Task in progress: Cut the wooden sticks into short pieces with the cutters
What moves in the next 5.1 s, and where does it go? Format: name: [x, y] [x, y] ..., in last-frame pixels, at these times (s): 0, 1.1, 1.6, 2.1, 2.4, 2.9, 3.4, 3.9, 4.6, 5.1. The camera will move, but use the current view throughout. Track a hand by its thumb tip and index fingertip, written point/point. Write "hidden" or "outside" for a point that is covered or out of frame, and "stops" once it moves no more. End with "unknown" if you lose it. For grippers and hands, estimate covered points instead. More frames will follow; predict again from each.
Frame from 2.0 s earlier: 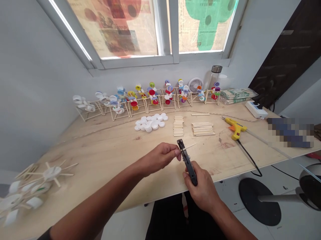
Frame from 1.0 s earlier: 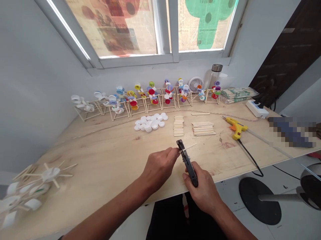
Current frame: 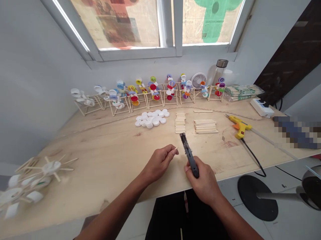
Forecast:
black cutters: [189, 155] [202, 154] [202, 157] [214, 163] [212, 161] [211, 161] [216, 161] [220, 161] [225, 160] [212, 155]
thin wooden stick: hidden hidden hidden hidden hidden hidden hidden [206, 133] [202, 146] [198, 157]
left hand: [176, 150]/[178, 156] outside [183, 236]/[189, 226] [182, 141]/[181, 141] [183, 139]/[180, 137] [179, 135]/[179, 135] [179, 136]/[180, 134] [199, 134]/[199, 132] [197, 153]/[194, 155] [190, 164]/[190, 164]
right hand: [187, 168]/[189, 170] [195, 169]/[194, 169] [195, 171]/[194, 168] [204, 168]/[201, 164] [204, 167]/[200, 165] [202, 167]/[199, 165] [207, 166]/[202, 164] [212, 167]/[206, 163] [212, 159]/[211, 153] [199, 156]/[201, 159]

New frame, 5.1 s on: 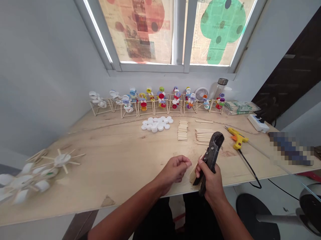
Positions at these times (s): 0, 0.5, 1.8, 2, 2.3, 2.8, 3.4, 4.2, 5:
black cutters: [210, 159] [211, 162] [207, 156] [208, 156] [209, 156] [209, 157] [209, 158] [209, 157] [207, 174]
thin wooden stick: [198, 159] [198, 167] [192, 165] [191, 166] [192, 165] [192, 167] [192, 167] [192, 166] [185, 152]
short wooden stick piece: hidden [173, 161] [185, 172] [185, 172] [187, 170] [187, 174] [187, 174] [187, 172] [177, 158]
left hand: [191, 165]/[190, 166] [181, 160]/[183, 163] [189, 170]/[192, 182] [192, 171]/[191, 178] [193, 171]/[191, 178] [194, 171]/[193, 177] [194, 172]/[192, 178] [195, 170]/[192, 176] [180, 162]/[177, 167]
right hand: [199, 158]/[200, 162] [198, 162]/[199, 165] [192, 163]/[195, 161] [192, 162]/[195, 160] [192, 163]/[195, 160] [193, 163]/[196, 160] [193, 163]/[195, 161] [193, 162]/[195, 161] [197, 183]/[195, 176]

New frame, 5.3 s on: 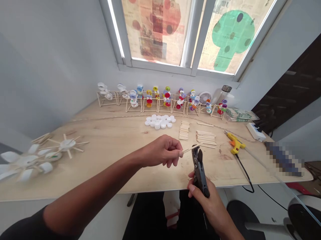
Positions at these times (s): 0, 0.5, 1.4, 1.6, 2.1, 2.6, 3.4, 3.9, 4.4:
black cutters: [200, 171] [194, 163] [191, 158] [191, 157] [190, 155] stops
thin wooden stick: [191, 149] [190, 149] [190, 144] [190, 144] [189, 141] [188, 140] [186, 143] [185, 142] [188, 141]
short wooden stick piece: [185, 151] [186, 149] [184, 145] [184, 145] [184, 142] [183, 141] [180, 136] hidden hidden
left hand: [184, 156]/[181, 161] [183, 153]/[181, 157] [182, 148]/[178, 153] [182, 148]/[180, 152] [181, 145]/[180, 149] [181, 143]/[179, 146] [180, 138]/[177, 143] [177, 139]/[173, 142] [182, 141]/[182, 145]
right hand: [191, 184]/[189, 177] [187, 174]/[185, 171] [184, 169]/[183, 169] [184, 168]/[183, 168] [184, 164]/[184, 167] stops

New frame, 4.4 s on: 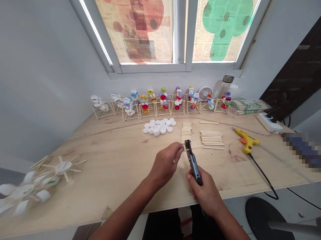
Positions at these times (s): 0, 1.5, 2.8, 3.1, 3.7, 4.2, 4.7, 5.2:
black cutters: [193, 163] [192, 168] [191, 170] [190, 169] [189, 167] [190, 177] [191, 175] [189, 169]
thin wooden stick: [191, 149] [190, 154] [190, 155] [190, 153] [191, 153] [190, 161] [189, 160] [190, 153]
left hand: [182, 151]/[184, 154] [176, 159]/[179, 162] [181, 158]/[181, 167] [179, 159]/[180, 163] [176, 158]/[179, 157] [179, 167]/[181, 172] [182, 163]/[182, 173] [178, 160]/[178, 165]
right hand: [188, 175]/[190, 180] [188, 182]/[187, 182] [187, 183]/[187, 183] [186, 181]/[188, 183] [187, 181]/[188, 184] [188, 191]/[188, 187] [188, 186]/[190, 188] [187, 182]/[190, 184]

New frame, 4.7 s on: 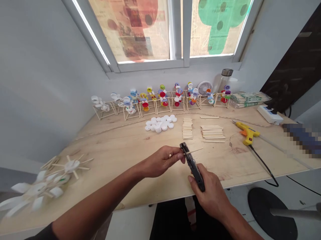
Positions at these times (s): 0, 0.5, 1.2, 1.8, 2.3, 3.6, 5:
left hand: [184, 155]/[184, 165] [179, 153]/[180, 158] [187, 153]/[186, 163] [183, 154]/[183, 159] [183, 154]/[182, 158] [182, 154]/[182, 156] [186, 153]/[185, 164]

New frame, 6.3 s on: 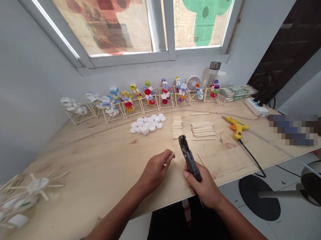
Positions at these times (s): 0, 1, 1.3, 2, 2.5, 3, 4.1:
black cutters: [190, 158] [214, 164] [214, 165] [228, 164] [231, 164] [215, 155] [203, 151]
thin wooden stick: [205, 139] [205, 139] [205, 139] [208, 139] [209, 150] [196, 168] [185, 166]
left hand: [173, 157]/[174, 162] [177, 141]/[176, 143] [179, 141]/[178, 140] [201, 142]/[200, 140] [203, 154]/[199, 160] [188, 168]/[191, 174] [184, 170]/[184, 171]
right hand: [184, 173]/[185, 175] [207, 173]/[201, 172] [207, 172]/[202, 171] [220, 169]/[213, 166] [219, 166]/[215, 162] [198, 161]/[200, 155] [188, 159]/[190, 154]

